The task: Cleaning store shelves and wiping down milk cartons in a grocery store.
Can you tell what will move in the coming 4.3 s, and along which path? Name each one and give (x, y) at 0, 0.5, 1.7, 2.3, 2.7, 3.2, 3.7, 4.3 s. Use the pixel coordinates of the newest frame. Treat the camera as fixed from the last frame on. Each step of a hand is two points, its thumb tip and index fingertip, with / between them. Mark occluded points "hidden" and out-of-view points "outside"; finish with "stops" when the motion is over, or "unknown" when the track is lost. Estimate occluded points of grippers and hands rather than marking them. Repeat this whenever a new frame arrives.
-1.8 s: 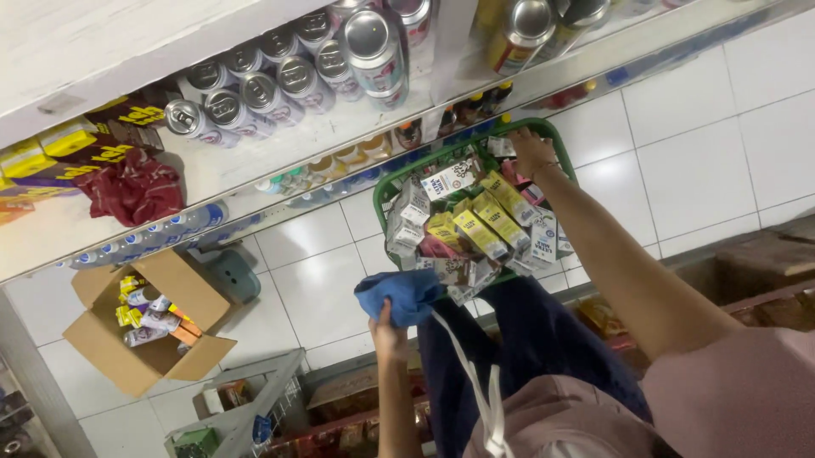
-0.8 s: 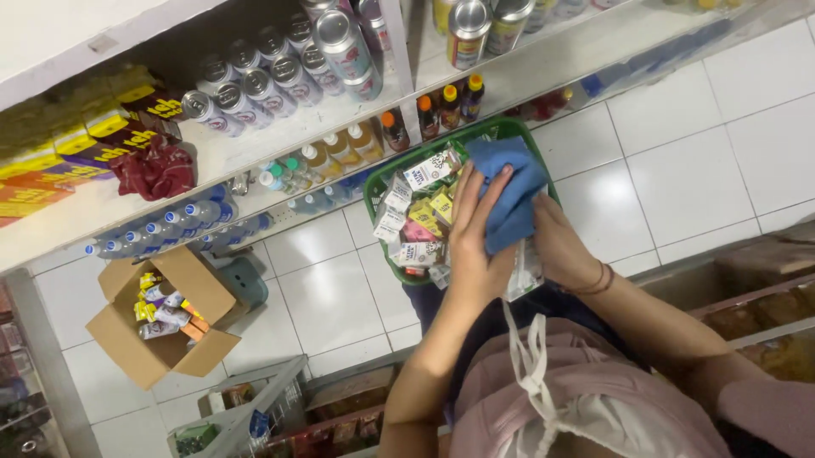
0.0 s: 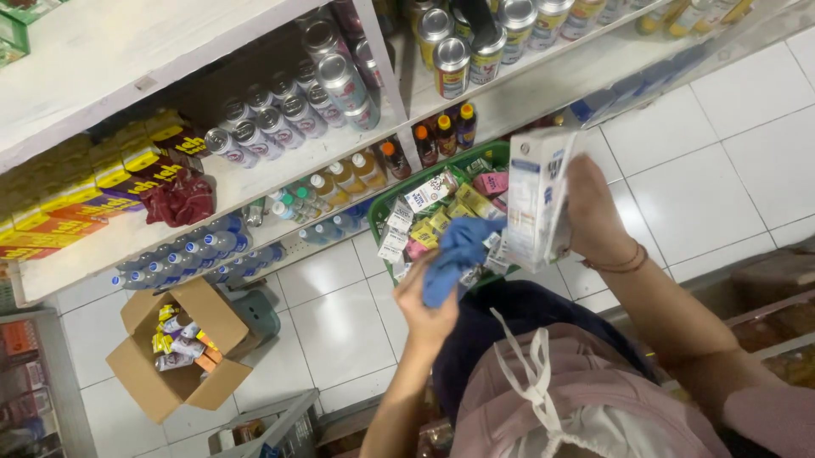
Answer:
blue cloth: (458, 254) (496, 229) (472, 251) (532, 107) (640, 178) (693, 161) (737, 91) (630, 179)
white and blue Ultra Milk carton: (537, 197) (533, 268) (522, 195) (592, 184) (748, 76) (700, 111) (744, 169) (694, 82)
left hand: (458, 278)/(452, 255) (502, 271)/(477, 235) (465, 244)/(465, 223) (580, 178)/(553, 141) (662, 206)/(659, 178) (692, 203)/(701, 174) (750, 148)/(755, 98) (639, 222)/(639, 191)
right hand: (559, 173)/(529, 153) (508, 292)/(498, 230) (511, 206)/(569, 130) (599, 159)/(576, 136) (813, 12)/(737, 28) (720, 97)/(665, 102) (733, 101)/(673, 100) (749, 35)/(670, 58)

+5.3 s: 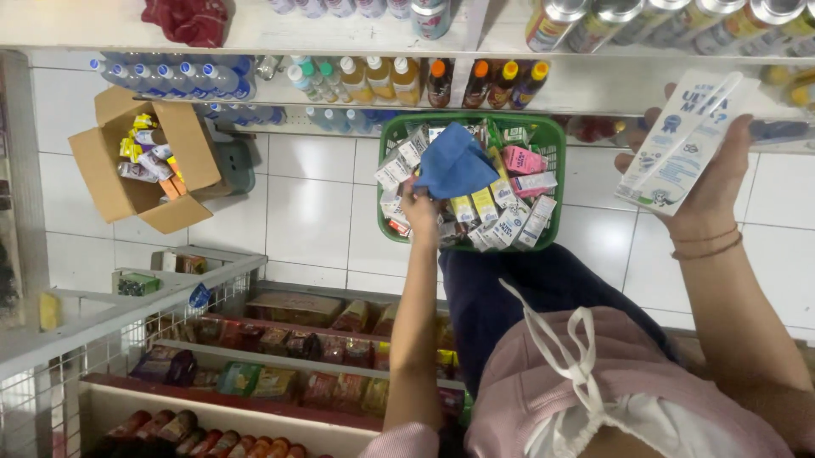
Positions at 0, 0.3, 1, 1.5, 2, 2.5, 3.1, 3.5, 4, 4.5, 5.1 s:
blue cloth: (453, 163) (459, 172) (449, 183) stops
red striped cloth: (186, 19) (186, 19) outside outside (466, 143) (661, 156) outside outside (797, 158) outside outside
white and blue Ultra Milk carton: (681, 140) (659, 121) (558, 229) (541, 225) (523, 173) (673, 112) (764, 134) outside outside outside outside
left hand: (424, 184)/(421, 175) (475, 216)/(465, 189) (217, 25)/outside (169, 1)/(143, 0) (510, 182)/(473, 132) (670, 249)/(642, 179) (786, 174)/(771, 118) outside/(770, 191) (797, 211)/(749, 162) outside outside
right hand: (753, 126)/(673, 111) (719, 91)/(643, 86) (566, 206)/(548, 215) (555, 206)/(538, 213) (527, 174)/(524, 143) (694, 111)/(669, 91) (754, 141)/(742, 84) outside outside outside outside/(777, 120)

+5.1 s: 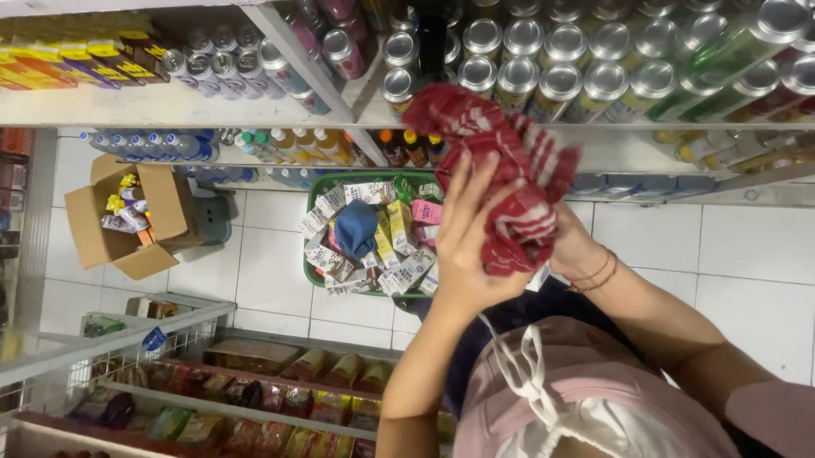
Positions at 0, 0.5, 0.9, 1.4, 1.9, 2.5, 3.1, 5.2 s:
red striped cloth: (507, 172) (495, 188) (534, 49) (522, 67) stops
white and blue Ultra Milk carton: (541, 261) (620, 151) (588, 169) (539, 126) (552, 140) (512, 138) (530, 208) outside
black barcode scanner: (433, 41) (433, 41) (433, 41) (419, 50) (421, 86) (435, 287) (421, 61) (424, 71)
left hand: (541, 251)/(521, 189) (500, 223)/(488, 193) (546, 77)/(522, 42) (437, 63)/(391, 31) (429, 130)/(426, 123) (424, 342)/(431, 299) (424, 114)/(395, 59) outside
right hand: (535, 198)/(500, 179) (670, 123)/(609, 115) (632, 125)/(585, 116) (558, 110)/(538, 105) (564, 116)/(563, 97) (515, 119)/(520, 96) (543, 180)/(524, 182) unknown

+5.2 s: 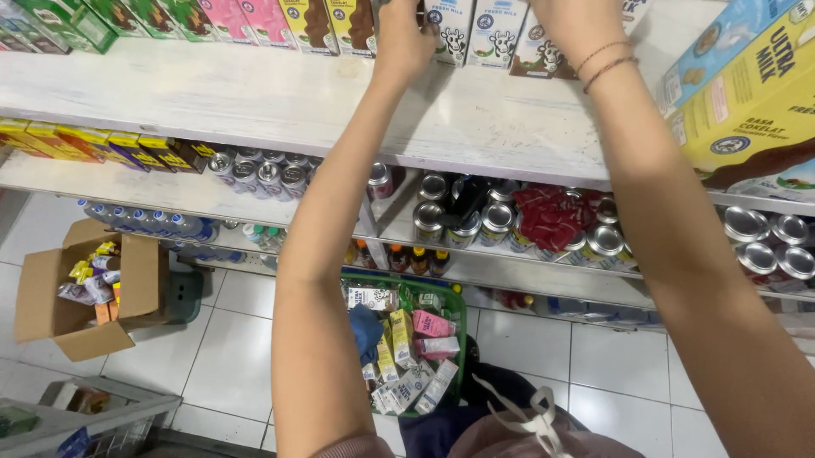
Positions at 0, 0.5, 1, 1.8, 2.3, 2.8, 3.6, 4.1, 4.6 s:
blue cloth: (364, 333) (364, 333) (364, 333) (300, 358) (309, 362) (314, 367) (346, 358) (332, 377) (385, 335)
white and brown Ultra Milk carton: hidden hidden hidden hidden hidden (309, 293) (396, 361) (398, 350) (417, 344)

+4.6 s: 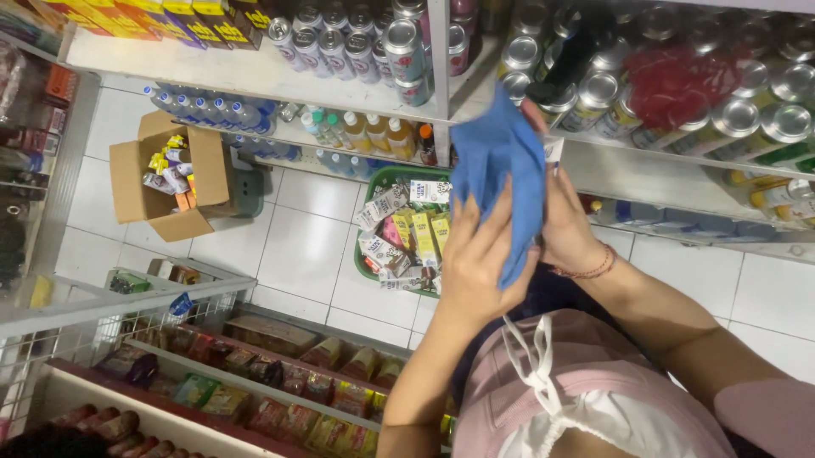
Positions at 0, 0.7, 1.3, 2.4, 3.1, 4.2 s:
blue cloth: (500, 172) (476, 227) (489, 159) (450, 180) (490, 198) (420, 213)
white and brown Ultra Milk carton: (548, 172) (543, 188) (521, 191) (502, 238) (535, 158) (611, 187)
left hand: (526, 240)/(518, 199) (494, 232)/(486, 206) (509, 206)/(480, 161) (446, 186)/(439, 196) (507, 257)/(503, 222) (446, 227)/(425, 214)
right hand: (544, 161)/(526, 104) (511, 242)/(548, 132) (526, 181)/(505, 152) (504, 195)/(473, 199) (574, 136)/(527, 128) (593, 189)/(626, 151)

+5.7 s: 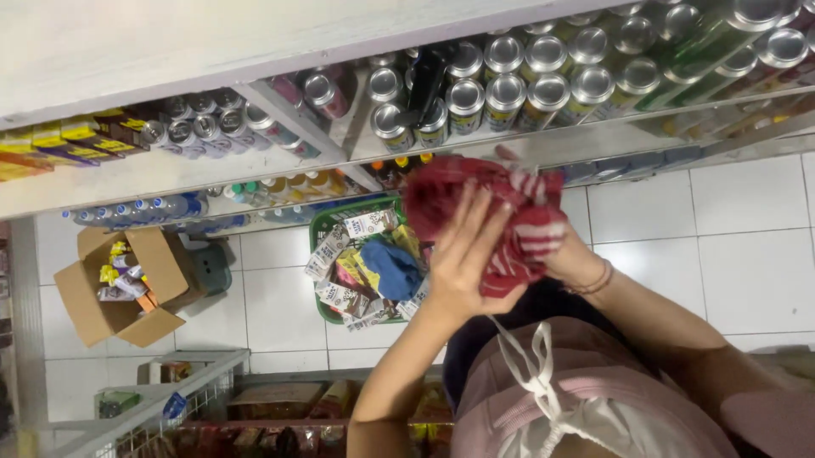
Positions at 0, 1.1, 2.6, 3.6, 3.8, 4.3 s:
red striped cloth: (490, 216) (434, 208) (468, 262) (449, 208) (470, 227) (526, 161)
white and brown Ultra Milk carton: (535, 204) (503, 261) (500, 160) (487, 164) (541, 148) (673, 136)
left hand: (531, 276)/(508, 218) (470, 273)/(447, 241) (488, 296)/(456, 280) (492, 264)/(472, 232) (512, 272)/(487, 249) (533, 172)/(508, 144)
right hand: (508, 214)/(498, 166) (498, 245)/(479, 201) (523, 126)/(489, 132) (502, 161)/(475, 126) (557, 162)/(538, 118) (613, 165)/(646, 129)

